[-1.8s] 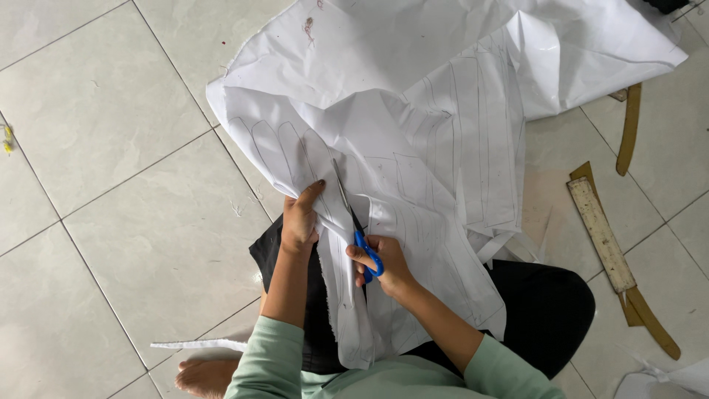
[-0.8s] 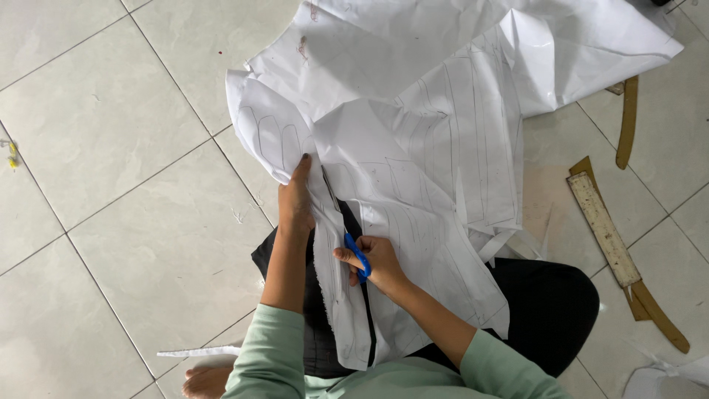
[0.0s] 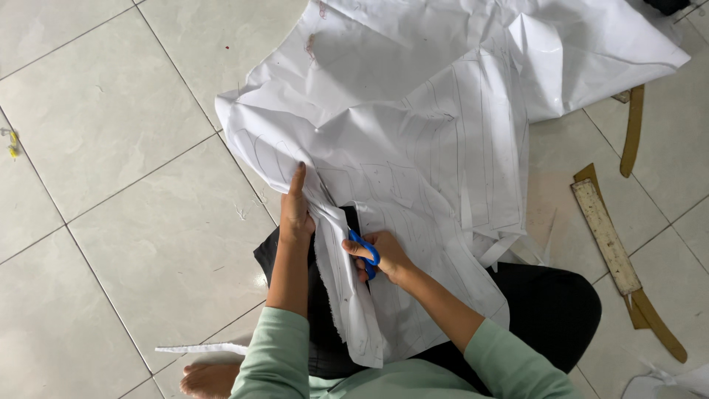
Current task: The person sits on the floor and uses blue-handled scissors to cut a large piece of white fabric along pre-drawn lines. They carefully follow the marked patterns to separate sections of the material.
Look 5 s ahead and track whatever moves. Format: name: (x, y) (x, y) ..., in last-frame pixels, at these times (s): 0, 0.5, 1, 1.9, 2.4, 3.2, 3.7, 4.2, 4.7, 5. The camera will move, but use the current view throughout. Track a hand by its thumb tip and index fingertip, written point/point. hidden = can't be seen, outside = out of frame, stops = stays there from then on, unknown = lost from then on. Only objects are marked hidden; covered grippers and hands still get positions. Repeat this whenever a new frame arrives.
large white fabric sheet: (429, 141) (420, 135) (411, 133) stops
left hand: (307, 159)/(296, 163) (299, 154)/(287, 167) (298, 161)/(286, 173) (295, 165)/(293, 181) (298, 169)/(298, 183) (302, 170)/(299, 176) (303, 173)/(298, 175) (302, 175)/(298, 176) stops
right hand: (340, 242)/(355, 256) (337, 236)/(358, 245) (344, 242)/(365, 245) (358, 246)/(364, 250) (347, 250)/(360, 254) (348, 250)/(360, 255) (344, 252)/(364, 258) (343, 250)/(362, 254) stops

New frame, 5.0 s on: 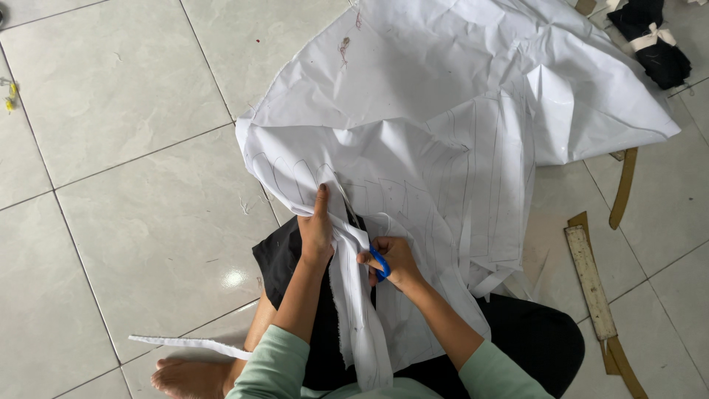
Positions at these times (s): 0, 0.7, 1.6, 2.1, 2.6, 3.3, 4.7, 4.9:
blue-handled scissors: (366, 238) (365, 231) (361, 225) (355, 219) (361, 205) (365, 188) (362, 176) (356, 167)
large white fabric sheet: (438, 154) (438, 154) (436, 154) (438, 156) (439, 155) (446, 141) (453, 139) (455, 139)
left hand: (324, 181)/(322, 183) (322, 180)/(328, 188) (323, 182)/(327, 188) (326, 190)/(324, 189) (334, 190)/(325, 186) (319, 201)/(320, 200) (339, 225)/(340, 225) (348, 233)/(348, 230)
right hand: (354, 255)/(372, 262) (353, 249)/(374, 258) (348, 242)/(370, 252) (345, 234)/(366, 245) (357, 223)/(378, 233) (368, 215)/(386, 207) (358, 204)/(381, 195) (356, 193)/(378, 189)

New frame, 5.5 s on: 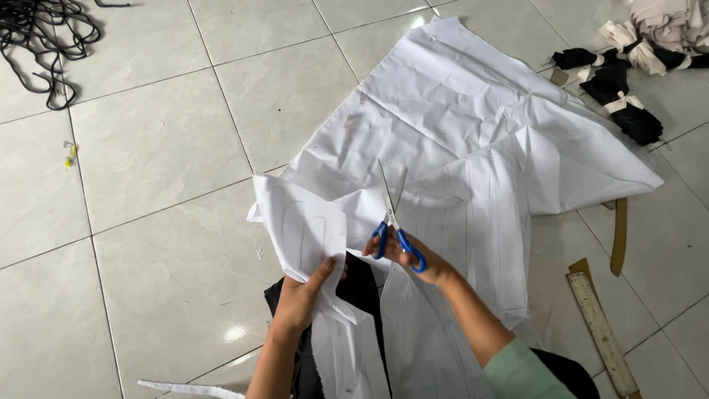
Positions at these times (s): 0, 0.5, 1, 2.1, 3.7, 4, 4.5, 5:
blue-handled scissors: (392, 221) (524, 284) (671, 316) (526, 311) (550, 304) (575, 317) (599, 332) (526, 324)
white fabric piece with drawn curved outlines: (327, 288) (447, 312) (510, 326) (395, 304) (408, 295) (415, 286) (416, 263) (411, 263)
left hand: (334, 260)/(339, 262) (456, 328)/(441, 314) (403, 362)/(396, 352) (457, 363)/(471, 358) (477, 311)/(458, 295) (481, 325)/(475, 301) (312, 243)/(310, 226) (458, 316)/(491, 334)
right hand: (402, 262)/(371, 246) (470, 327)/(469, 279) (602, 322)/(618, 321) (480, 338)/(484, 322) (503, 321)/(517, 323) (515, 326)/(531, 328) (542, 337)/(555, 343) (484, 337)/(504, 346)

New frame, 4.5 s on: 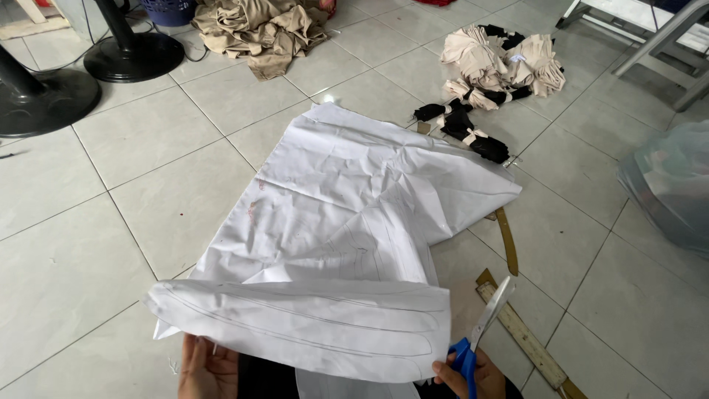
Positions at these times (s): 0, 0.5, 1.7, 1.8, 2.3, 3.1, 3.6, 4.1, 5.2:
blue-handled scissors: (474, 339) (421, 352) (405, 386) (406, 387) (405, 390) (411, 386) (410, 388) stops
white fabric piece with drawn curved outlines: (310, 327) (308, 328) (341, 289) (343, 288) (351, 297) (358, 303) (357, 304) stops
left hand: (207, 339)/(203, 322) (357, 367)/(397, 373) (361, 293)/(373, 280) (364, 294)/(375, 278) (381, 302)/(379, 330) (387, 310)/(382, 344) (387, 313)/(395, 332) (386, 315)/(402, 320) (384, 318)/(400, 326)
right hand: (432, 360)/(447, 362) (389, 378)/(408, 381) outside outside outside outside outside outside outside

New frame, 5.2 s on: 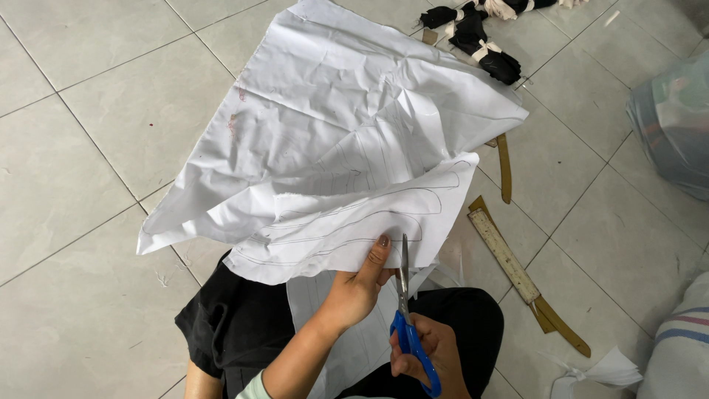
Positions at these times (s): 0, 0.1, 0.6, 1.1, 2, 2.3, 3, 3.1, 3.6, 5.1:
blue-handled scissors: (404, 309) (404, 308) (404, 308) (405, 308) (403, 310) (402, 311) (402, 315) (401, 316) (386, 325) (404, 315)
white fabric piece with drawn curved outlines: (357, 227) (357, 227) (357, 226) (359, 227) (356, 228) (354, 230) (352, 234) (352, 235) (345, 242) (373, 240)
left hand: (386, 237)/(403, 246) (386, 237)/(404, 241) (387, 237)/(403, 244) (389, 240)/(405, 242) (385, 237)/(404, 241) (381, 238)/(383, 264) (379, 240)/(395, 234) (374, 240)/(387, 231) (328, 247)/(312, 232) (388, 280)/(357, 202)
right hand: (391, 359)/(390, 345) (392, 358)/(390, 344) (394, 361)/(390, 342) (392, 359)/(391, 344) (383, 350)/(392, 347) (382, 348)/(396, 350) (384, 350)/(403, 358) (383, 352)/(402, 359) (374, 359)/(393, 366) (387, 356)/(396, 347)

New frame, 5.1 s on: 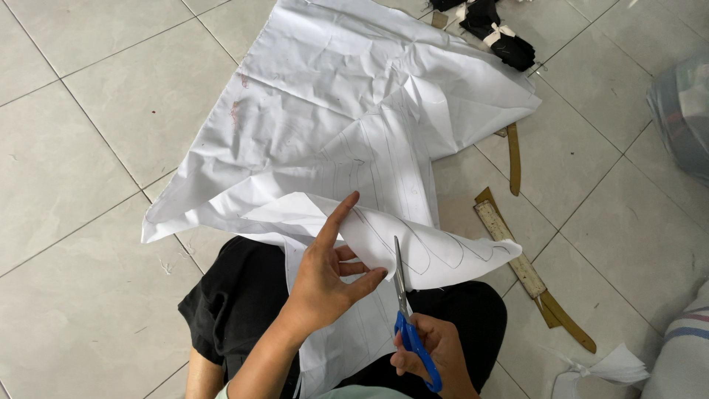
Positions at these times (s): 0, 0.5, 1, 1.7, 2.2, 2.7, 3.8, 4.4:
blue-handled scissors: (404, 309) (408, 310) (408, 308) (426, 301) (429, 306) (436, 301) stops
white fabric piece with drawn curved outlines: (371, 234) (375, 235) (376, 234) (402, 224) (404, 219) stops
left hand: (385, 275)/(355, 194) (387, 275)/(357, 196) (390, 275)/(357, 196) (410, 254)/(390, 211) (419, 250)/(390, 205) (425, 251)/(396, 207) stops
right hand: (386, 350)/(395, 341) (393, 350)/(397, 345) (396, 353)/(397, 344) (426, 356)/(412, 336) (399, 349)/(415, 332) (407, 347)/(420, 333) stops

